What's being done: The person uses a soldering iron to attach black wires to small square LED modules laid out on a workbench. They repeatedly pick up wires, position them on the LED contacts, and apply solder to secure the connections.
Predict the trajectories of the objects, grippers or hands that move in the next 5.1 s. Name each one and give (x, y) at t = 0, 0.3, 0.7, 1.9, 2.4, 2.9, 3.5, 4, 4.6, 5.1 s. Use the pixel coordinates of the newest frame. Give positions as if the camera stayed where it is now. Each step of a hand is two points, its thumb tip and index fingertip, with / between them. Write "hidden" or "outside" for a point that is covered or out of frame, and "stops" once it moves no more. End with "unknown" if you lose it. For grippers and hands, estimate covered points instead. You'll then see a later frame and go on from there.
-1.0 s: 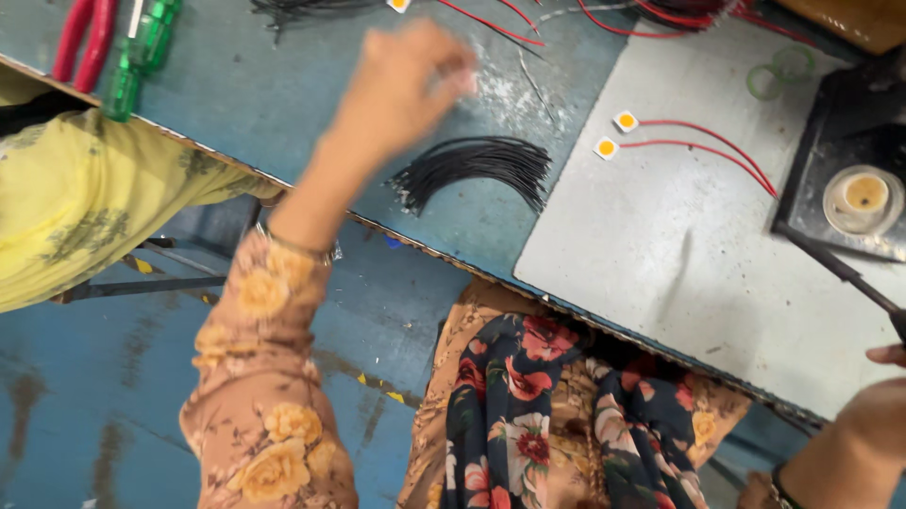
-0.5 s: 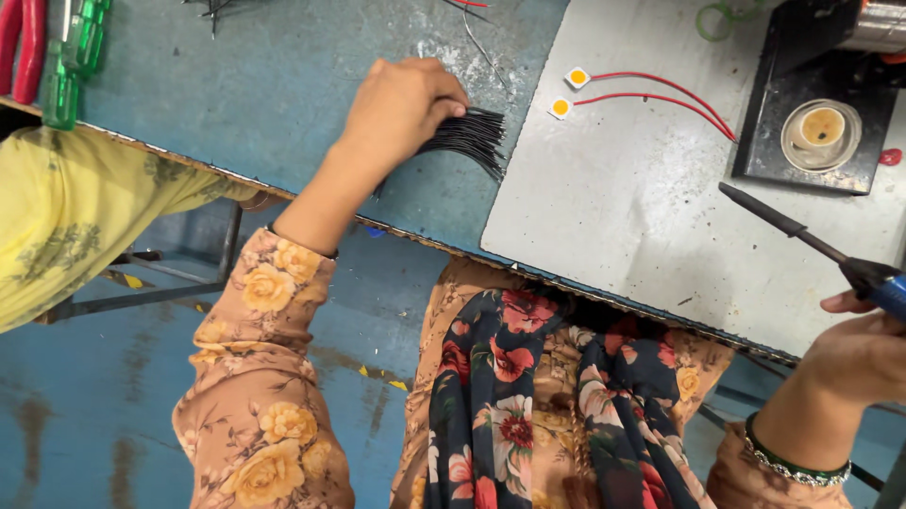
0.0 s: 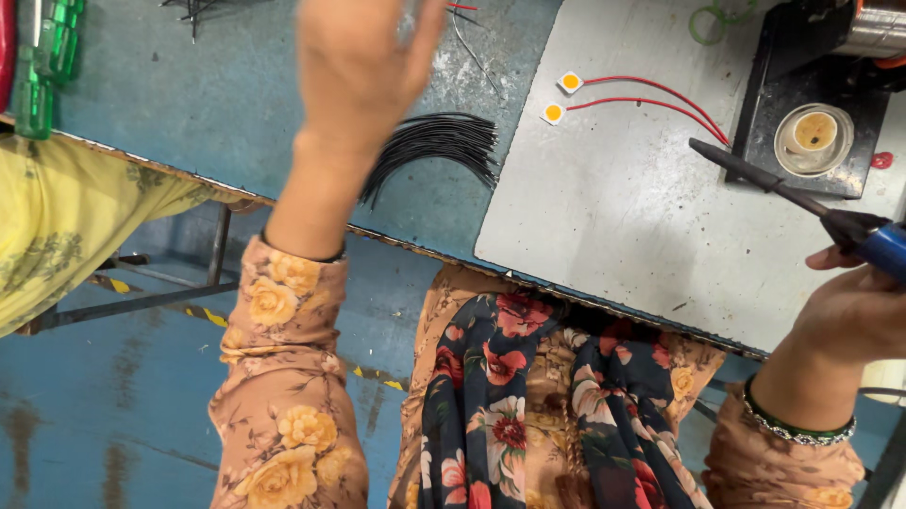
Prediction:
blue soldering iron: (864, 238) (844, 229) (798, 167) (686, 164) (683, 180) (671, 182) (669, 181) (662, 182) (639, 175) (634, 176)
short black wire: hidden (446, 111) (449, 130) (437, 142) (449, 141) (449, 143) (448, 143) (446, 143) (437, 151) (436, 150)
left hand: (445, 6)/outside (502, 127)/(498, 102) (515, 144)/(510, 136) (508, 140)/(506, 135) (526, 151)/(523, 145) (523, 150)/(521, 144) (524, 151)/(520, 146) (522, 153)/(520, 145) (520, 155)/(522, 138) (520, 152)/(521, 137)
right hand: outside/(849, 270) outside/(875, 232) (891, 187)/(845, 166) (693, 163)/(712, 144) (686, 176)/(709, 162) (656, 172)/(685, 162) (655, 169)/(682, 160) (640, 172)/(671, 162) (601, 161)/(631, 161) (598, 159)/(628, 156)

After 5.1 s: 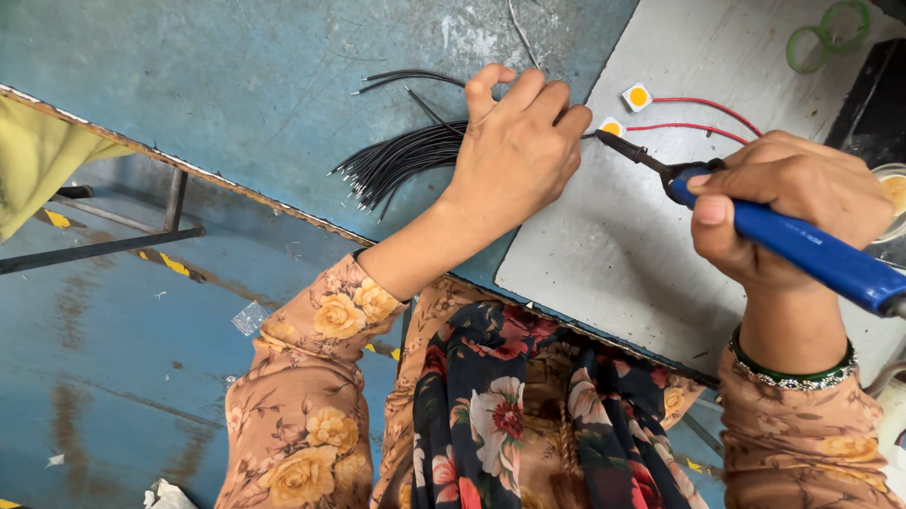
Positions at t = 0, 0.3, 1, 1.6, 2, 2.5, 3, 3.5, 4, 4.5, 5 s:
blue soldering iron: (728, 204) (733, 201) (812, 227) (847, 231) (864, 239) outside (862, 139) (816, 125) (794, 129) (785, 128) (779, 130)
short black wire: (495, 141) (495, 141) (500, 141) (529, 135) stops
short black wire: (447, 78) (447, 78) (447, 78) (447, 78) (472, 54) outside (539, 71) (536, 78) stops
left hand: (571, 141)/(576, 125) (571, 143)/(576, 125) (570, 139)/(573, 123) (503, 165)/(512, 137) (521, 85)/(516, 84) outside (603, 87)/(612, 75) (613, 99)/(610, 93) (612, 98)/(605, 94) stops
right hand: (692, 180)/(718, 176) (722, 194)/(742, 189) (869, 239)/(858, 220) (875, 231)/(896, 244) (900, 249)/(898, 252) outside (887, 113)/(884, 120) (834, 92)/(840, 99) (803, 99)/(812, 109) (783, 103)/(795, 112) (767, 112)/(781, 120)

